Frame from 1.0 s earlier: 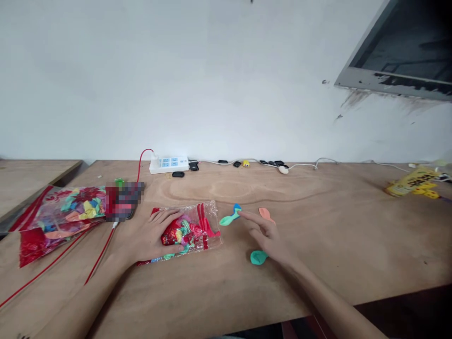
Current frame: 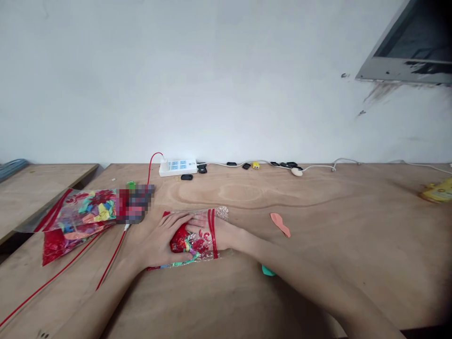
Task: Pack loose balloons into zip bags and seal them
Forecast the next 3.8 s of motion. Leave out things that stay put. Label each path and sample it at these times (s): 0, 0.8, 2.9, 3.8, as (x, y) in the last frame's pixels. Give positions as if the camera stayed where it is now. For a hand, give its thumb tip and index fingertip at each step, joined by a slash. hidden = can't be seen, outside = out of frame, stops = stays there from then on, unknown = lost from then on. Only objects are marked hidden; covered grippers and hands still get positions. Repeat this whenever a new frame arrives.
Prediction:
red and clear zip bag of balloons: (187, 238) (192, 236) (190, 240) (198, 244)
orange balloon: (280, 224) (291, 230) hidden (205, 223)
left hand: (190, 255)/(194, 216) (189, 253)/(194, 216) (191, 258)/(196, 219) (197, 275)/(206, 228)
right hand: (192, 243)/(182, 234) (295, 237)/(284, 227) unknown

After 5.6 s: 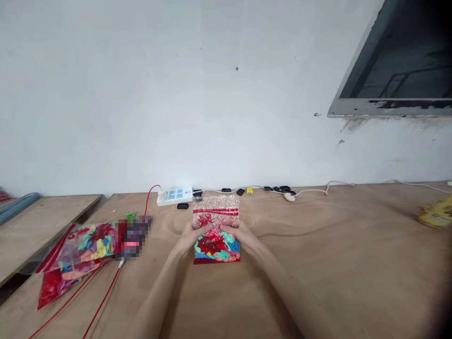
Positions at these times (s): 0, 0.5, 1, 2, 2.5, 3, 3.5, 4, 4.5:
red and clear zip bag of balloons: (217, 234) (215, 236) (215, 235) (214, 235) (214, 212) (217, 242) (217, 242) (216, 247) (214, 249)
left hand: (214, 226)/(214, 223) (209, 223)/(212, 229) (207, 222)/(209, 231) (201, 219)/(204, 223) (200, 219)/(203, 222) (196, 268)/(208, 259) (202, 266)/(209, 264) (201, 254)/(197, 274) (197, 252)/(197, 258)
right hand: (219, 228)/(216, 222) (222, 226)/(220, 229) (224, 224)/(223, 229) (229, 217)/(224, 221) (240, 220)/(236, 219) (247, 263)/(237, 255) (241, 272)/(236, 268) (242, 254)/(242, 267) (235, 244)/(242, 256)

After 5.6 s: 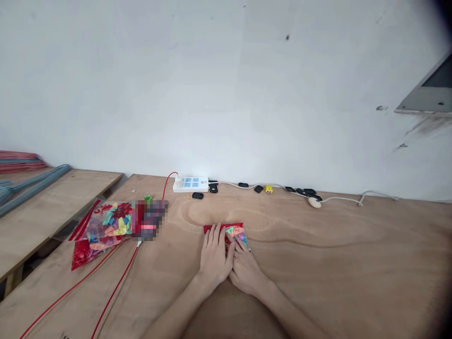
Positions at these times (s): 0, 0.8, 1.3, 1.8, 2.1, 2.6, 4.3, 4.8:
red and clear zip bag of balloons: (227, 239) (226, 228) (230, 205) (230, 202) (228, 224) (227, 245) (218, 250) (138, 228)
red and clear zip bag of balloons: (106, 221) (106, 221) (106, 221) (106, 221) (106, 221) (106, 221) (119, 224) (98, 225)
left hand: (230, 245)/(225, 228) (224, 230)/(224, 215) (234, 210)/(231, 199) (233, 206)/(232, 197) (231, 219)/(227, 206) (227, 230)/(224, 229) (94, 230)/(91, 233) (111, 242)/(118, 230)
right hand: (226, 264)/(212, 244) (231, 232)/(231, 218) (233, 208)/(237, 200) (234, 204)/(238, 196) (233, 219)/(233, 207) (232, 233)/(235, 215) (216, 243)/(216, 239) (136, 225)/(141, 218)

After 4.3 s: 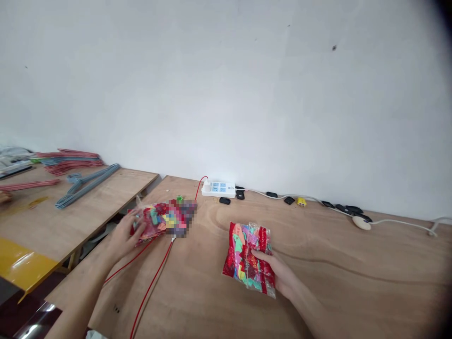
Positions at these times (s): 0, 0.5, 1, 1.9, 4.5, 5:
red and clear zip bag of balloons: (250, 258) (176, 224) (164, 221) (152, 219) hidden (152, 220)
red and clear zip bag of balloons: (158, 218) (142, 216) hidden hidden hidden hidden
left hand: (141, 221)/(137, 223) (151, 233)/(157, 224) (138, 243)/(138, 238) (159, 223)/(159, 211) unknown
right hand: (249, 250)/(246, 246) (179, 220)/(180, 215) unknown

